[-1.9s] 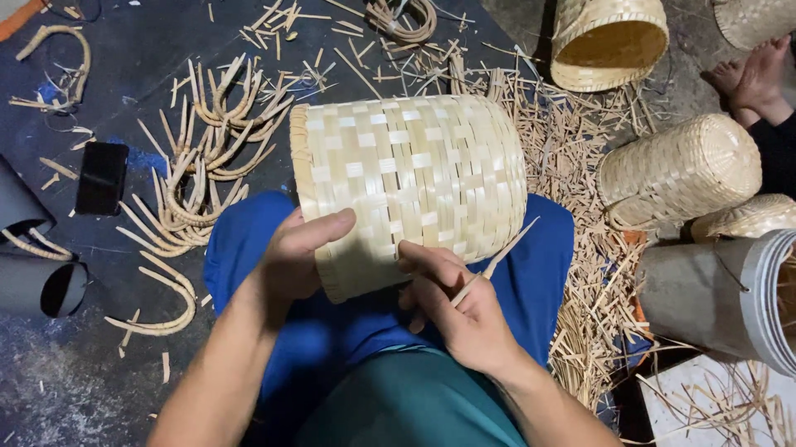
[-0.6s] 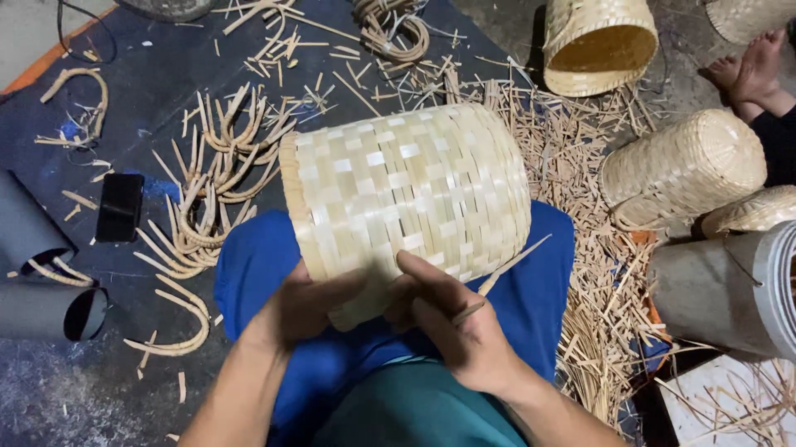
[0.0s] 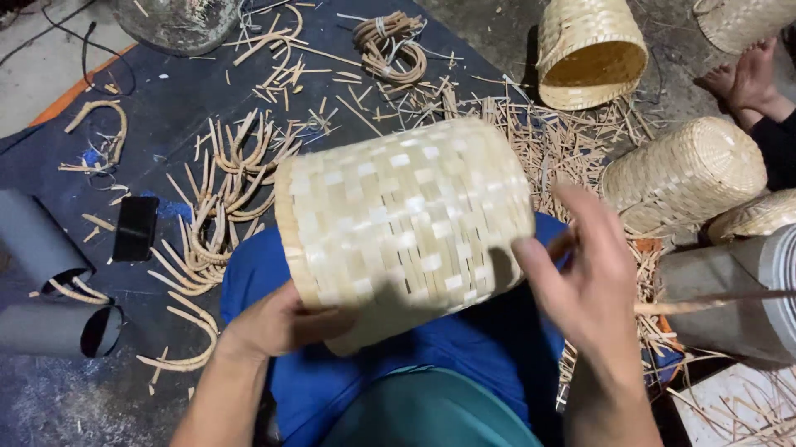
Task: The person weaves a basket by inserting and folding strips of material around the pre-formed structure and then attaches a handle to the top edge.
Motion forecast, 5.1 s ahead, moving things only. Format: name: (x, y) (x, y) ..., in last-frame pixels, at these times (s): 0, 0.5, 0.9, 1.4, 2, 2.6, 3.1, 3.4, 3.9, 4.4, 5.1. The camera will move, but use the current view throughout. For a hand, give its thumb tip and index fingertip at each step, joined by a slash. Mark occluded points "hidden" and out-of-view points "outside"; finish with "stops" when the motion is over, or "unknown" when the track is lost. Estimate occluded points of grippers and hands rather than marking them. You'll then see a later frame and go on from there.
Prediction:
woven bamboo basket: (404, 230) (408, 231) (410, 231) (410, 229) (412, 230) (411, 228) (413, 228) (417, 222) (359, 183) (364, 198) (380, 200)
U-shaped rattan handle: (647, 308) (603, 288) (602, 322) (475, 310) (470, 314) (503, 300) (515, 307) (652, 279) (590, 286) (629, 253) (671, 263)
left hand: (345, 317)/(363, 274) (356, 271)/(371, 227) (353, 263)/(374, 226) (355, 265)/(375, 230) (355, 264)/(377, 231) (355, 263)/(369, 221) (357, 274)/(371, 232) (353, 265)/(364, 229) (243, 195)/(272, 178) (264, 207)/(282, 171) (336, 224)/(344, 182)
right hand: (515, 248)/(536, 199) (476, 236)/(509, 194) (478, 260)/(506, 218) (423, 318)/(408, 276) (421, 325)/(402, 283) (441, 304)/(438, 262) (442, 309)/(425, 273) (600, 219)/(599, 199) (585, 288)/(580, 276) (612, 255)/(624, 233) (655, 284)/(700, 253)

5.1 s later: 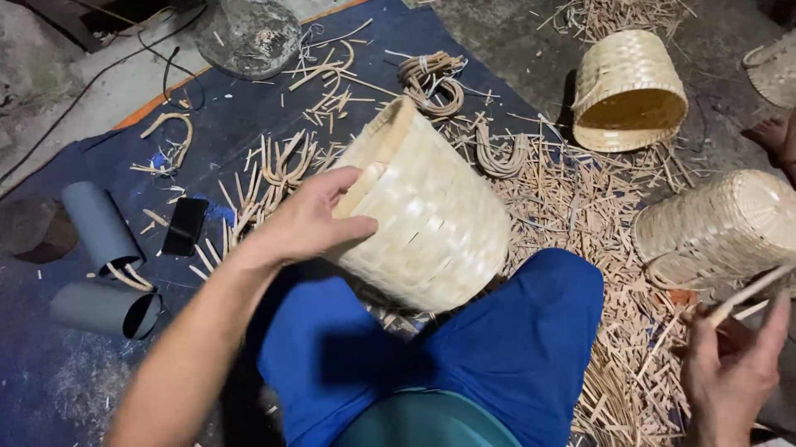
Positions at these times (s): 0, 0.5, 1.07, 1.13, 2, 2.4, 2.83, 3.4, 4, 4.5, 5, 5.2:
woven bamboo basket: (417, 211) (425, 291) (416, 291) (414, 305) (426, 284) (431, 280) (436, 286) (425, 291) (418, 289) stops
U-shaped rattan handle: (724, 310) (758, 257) (512, 185) (497, 188) (438, 185) (443, 178) (447, 186) (450, 190) (454, 187) (468, 165) (456, 155) (446, 174)
left hand: (374, 228)/(386, 192) (400, 250)/(437, 213) (403, 223)/(397, 193) (408, 234)/(406, 201) (414, 214)/(421, 180) (410, 244)/(421, 170) (419, 253)/(424, 176) (405, 256)/(430, 182) (415, 247)/(430, 177) (420, 245)/(428, 172) (413, 247)/(419, 174) (411, 259)/(421, 178)
right hand: (705, 331)/(759, 303) (732, 240)/(755, 220) (529, 195)/(515, 178) (514, 185)/(503, 174) (443, 181)/(433, 175) (446, 178)/(437, 174) (448, 184)/(440, 178) (454, 189)/(443, 183) (461, 186)/(450, 179) (473, 164)/(468, 154) (457, 159)/(461, 146) (448, 180)/(445, 164)

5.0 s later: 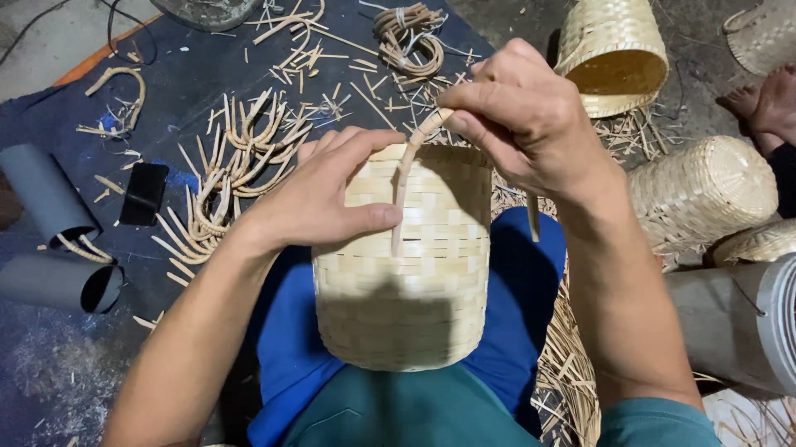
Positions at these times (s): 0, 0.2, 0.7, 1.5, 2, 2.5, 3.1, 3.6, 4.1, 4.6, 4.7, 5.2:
woven bamboo basket: (402, 261) (402, 262) (403, 275) (417, 265) (422, 268) (416, 261) (417, 258) (398, 258) (399, 271) (411, 286) (413, 287) (417, 289)
U-shaped rattan handle: (445, 118) (433, 140) (421, 169) (437, 154) (424, 158) (433, 148) (460, 150) (414, 140) (415, 157) (406, 159) (395, 160) (384, 166)
left hand: (396, 223)/(401, 140) (394, 235)/(403, 145) (405, 212)/(414, 154) (401, 150)/(410, 145) (397, 153)/(409, 147) (418, 143)/(428, 146) (444, 147)/(452, 146) (386, 140)/(399, 131) (387, 150)/(395, 143) (358, 140)/(381, 155) (345, 139)/(375, 157) (357, 154)/(390, 161)
right hand: (446, 122)/(451, 107) (435, 147)/(432, 129) (428, 176)/(415, 158) (476, 240)/(454, 166) (439, 263)/(443, 151) (443, 249)/(446, 148) (472, 252)/(468, 156) (448, 238)/(438, 153) (436, 259)/(436, 164) (429, 193)/(444, 175) (424, 192)/(438, 173) (417, 191)/(435, 166)

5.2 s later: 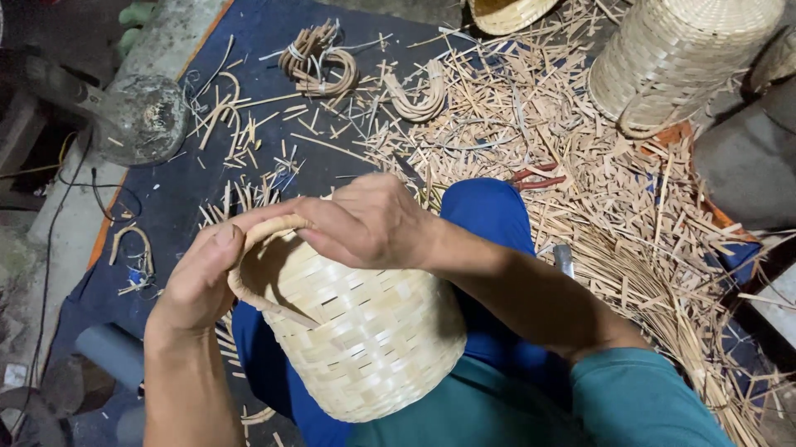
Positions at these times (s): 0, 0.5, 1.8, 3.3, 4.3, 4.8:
woven bamboo basket: (361, 313) (359, 309) (376, 313) (382, 308) (347, 245) (338, 254)
U-shaped rattan handle: (267, 227) (290, 214) (311, 208) (350, 222) (261, 323) (241, 322)
left hand: (234, 234)/(291, 210) (256, 211)/(290, 207) (276, 203)/(306, 207) (328, 221)/(330, 224) (260, 330)/(241, 293) (254, 308)/(249, 300)
right hand: (306, 231)/(300, 206) (323, 232)/(326, 207) (328, 234)/(369, 219) (370, 241)/(402, 248) (425, 122)/(388, 114) (399, 160)/(363, 148)

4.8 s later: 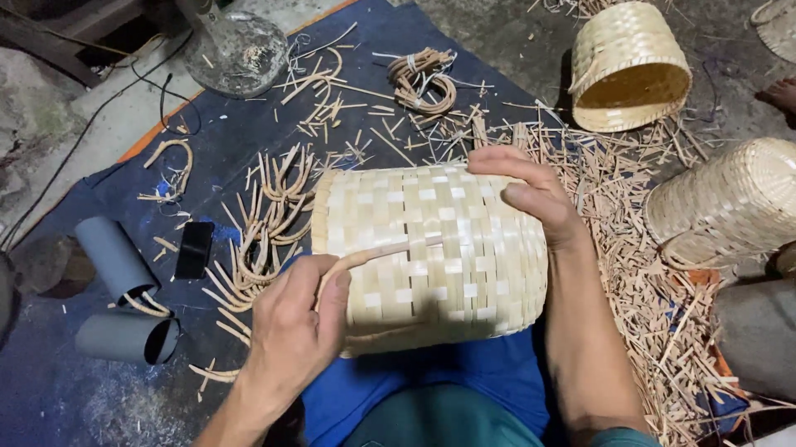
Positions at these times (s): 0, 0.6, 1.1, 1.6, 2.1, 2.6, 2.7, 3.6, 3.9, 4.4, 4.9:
woven bamboo basket: (429, 258) (438, 259) (432, 263) (437, 261) (421, 253) (410, 248) (410, 249) (402, 252) (401, 251) (402, 247) (392, 244)
U-shaped rattan handle: (326, 283) (338, 279) (329, 294) (336, 296) (321, 304) (325, 341) (324, 344) (325, 352) (321, 351) (316, 340) (304, 332)
left hand: (344, 275)/(338, 266) (353, 267)/(351, 259) (318, 263)/(299, 262) (352, 242)/(390, 226) (335, 258)/(367, 225) (325, 300)/(360, 250) (330, 300)/(361, 250) (336, 312)/(362, 261) (335, 311)/(356, 256) (324, 294)/(346, 244) (308, 281)/(332, 279)
right hand: (515, 199)/(477, 174) (522, 209)/(485, 181) (517, 216)/(485, 187) (429, 284)/(449, 206) (423, 301)/(441, 232) (420, 352)/(427, 284) (422, 355)/(425, 290) (413, 370)/(420, 296) (411, 372)/(415, 296) (399, 387)/(424, 309) (408, 389)/(427, 304)

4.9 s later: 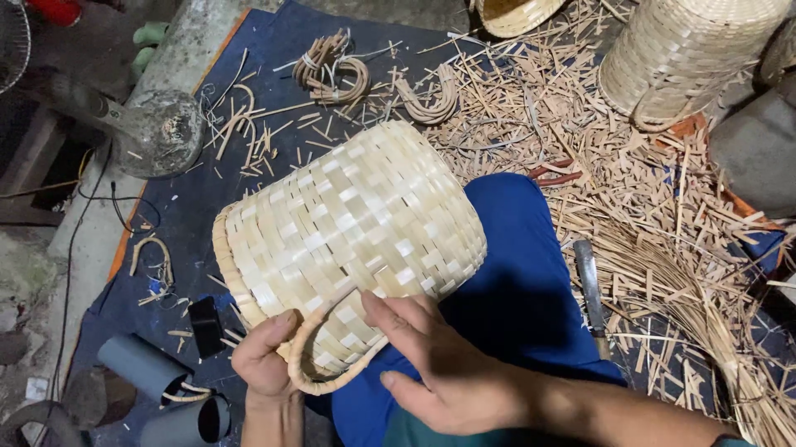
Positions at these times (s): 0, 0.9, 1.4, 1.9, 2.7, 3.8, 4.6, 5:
woven bamboo basket: (348, 248) (380, 216) (361, 227) (346, 238) (345, 242) (352, 246) stops
U-shaped rattan handle: (297, 366) (286, 258) (262, 260) (260, 292) (254, 296) (265, 322) (276, 335) (280, 332)
left hand: (281, 318)/(306, 306) (254, 253)/(315, 219) (224, 274)/(304, 238) (242, 286)/(307, 241) (240, 296)/(298, 251) (256, 271)/(302, 239) (272, 281)/(316, 257) (276, 281)/(321, 255)
right hand: (391, 383)/(374, 297) (460, 168)/(463, 126) (431, 181)/(439, 136) (375, 337)/(356, 267) (374, 342)/(352, 278) (368, 358)/(347, 276) (354, 373)/(361, 273) (361, 365)/(359, 270)

